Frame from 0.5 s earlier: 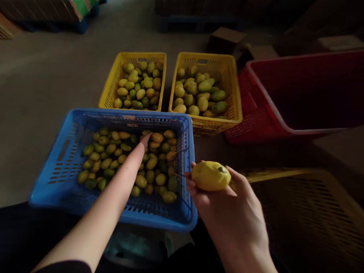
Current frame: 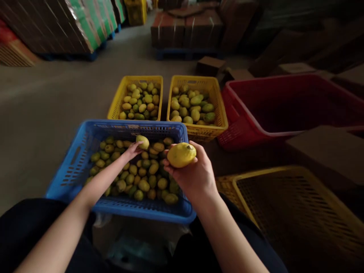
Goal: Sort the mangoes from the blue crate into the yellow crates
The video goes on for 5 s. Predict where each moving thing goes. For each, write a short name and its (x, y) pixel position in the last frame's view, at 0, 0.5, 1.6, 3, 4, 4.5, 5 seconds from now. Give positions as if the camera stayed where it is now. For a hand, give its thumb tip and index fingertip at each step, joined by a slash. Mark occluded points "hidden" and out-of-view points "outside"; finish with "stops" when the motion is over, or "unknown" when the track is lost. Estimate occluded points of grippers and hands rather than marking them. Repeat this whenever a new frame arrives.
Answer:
small yellow mango: (181, 155) (136, 175) (129, 171) (140, 172) (135, 163) (120, 159) (111, 160)
large pale green mango: (142, 143) hidden (28, 206) (33, 195) (69, 185) (41, 211) outside
left hand: (140, 141)/(143, 140) (70, 128)/(83, 128) (101, 153)/(109, 152) (92, 148)/(100, 148) (105, 152)/(116, 149) (95, 151)/(112, 146) (93, 149)/(110, 147)
right hand: (189, 140)/(177, 145) (136, 155)/(126, 163) (133, 160)/(130, 156) (141, 156)/(133, 163) (138, 154)/(132, 157) (118, 163)/(123, 148) (92, 196)/(90, 172)

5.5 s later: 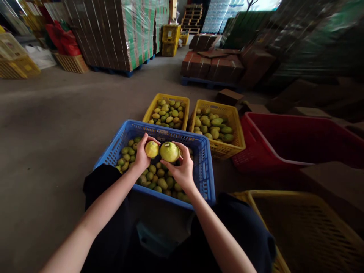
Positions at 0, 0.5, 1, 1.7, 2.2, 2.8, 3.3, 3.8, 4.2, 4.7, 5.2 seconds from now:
small yellow mango: (152, 149) (150, 150) (156, 152) (158, 154) (162, 158) (161, 160) (156, 154) stops
large pale green mango: (169, 152) (166, 156) (169, 158) (171, 159) (176, 163) (175, 165) (176, 161) (173, 162) (178, 159) (177, 159) (178, 162)
left hand: (146, 133)/(154, 142) (146, 135)/(152, 140) (153, 147)/(158, 145) (156, 148)/(159, 149) (160, 148)/(167, 148) (156, 150)/(160, 152) (152, 144)/(156, 145) (154, 146)/(158, 149) (156, 150)/(162, 146) (153, 147)/(158, 146) (152, 147)/(157, 147)
right hand: (163, 160)/(174, 144) (159, 165)/(168, 149) (172, 150)/(165, 153) (173, 153)/(169, 154) (180, 149)/(177, 153) (181, 156)/(175, 157) (182, 154)/(178, 154) (179, 152)/(174, 154) (183, 154)/(180, 152) (183, 154)/(178, 152) (185, 155)/(182, 154)

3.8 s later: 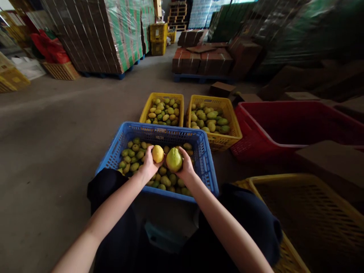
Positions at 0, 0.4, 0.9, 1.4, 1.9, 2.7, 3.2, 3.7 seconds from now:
large pale green mango: (174, 159) (179, 156) (178, 156) (178, 158) (179, 158) (182, 161) stops
right hand: (179, 148)/(174, 151) (182, 150)/(180, 149) (183, 150)/(178, 149) (185, 151)/(182, 150) (184, 150)/(180, 150) (190, 153)/(182, 151) stops

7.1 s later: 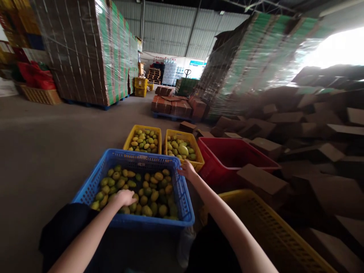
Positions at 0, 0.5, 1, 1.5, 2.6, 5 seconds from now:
left hand: (136, 200)/(133, 199) (133, 211)/(129, 212) unknown
right hand: (181, 162)/(178, 163) (157, 195)/(158, 188) (154, 189)/(154, 183) (158, 187)/(155, 181) (154, 187)/(152, 184) (163, 175)/(162, 170)

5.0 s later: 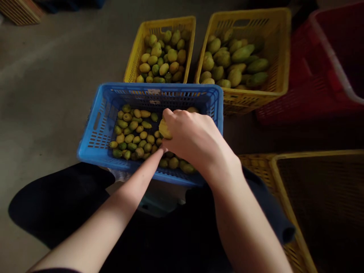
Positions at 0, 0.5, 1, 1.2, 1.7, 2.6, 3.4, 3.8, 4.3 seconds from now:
yellow-green mango: (166, 128) (165, 130) (161, 103) (147, 123) (163, 127) (161, 132) (163, 130) (163, 127) (159, 125)
oval yellow-green mango: hidden hidden (149, 121) (124, 119) (133, 123) (137, 128) (137, 125) (137, 123) (140, 124)
right hand: (167, 135)/(167, 122) (167, 137)/(166, 124) (150, 115)/(155, 95) (142, 112)/(143, 106) (166, 110)/(154, 114) (162, 115)/(150, 117) (165, 115)/(156, 119) (166, 115)/(158, 117) (160, 113)/(156, 115)

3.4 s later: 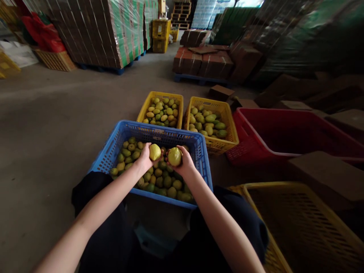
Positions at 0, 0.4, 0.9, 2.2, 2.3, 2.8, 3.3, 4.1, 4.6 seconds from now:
yellow-green mango: (175, 156) (175, 154) (173, 153) (172, 154) (171, 155) (168, 150) (153, 152) (139, 151) (121, 160)
oval yellow-green mango: (155, 151) (154, 150) (158, 150) (155, 151) (156, 150) (165, 162) (156, 163) (164, 165) (157, 169)
right hand: (176, 147)/(171, 148) (177, 147)/(173, 147) (175, 145)/(172, 146) (168, 153)/(168, 146) (170, 150)/(167, 148) (171, 153)/(167, 145) (146, 169)/(155, 151) (152, 172)/(162, 164) (149, 176)/(157, 167)

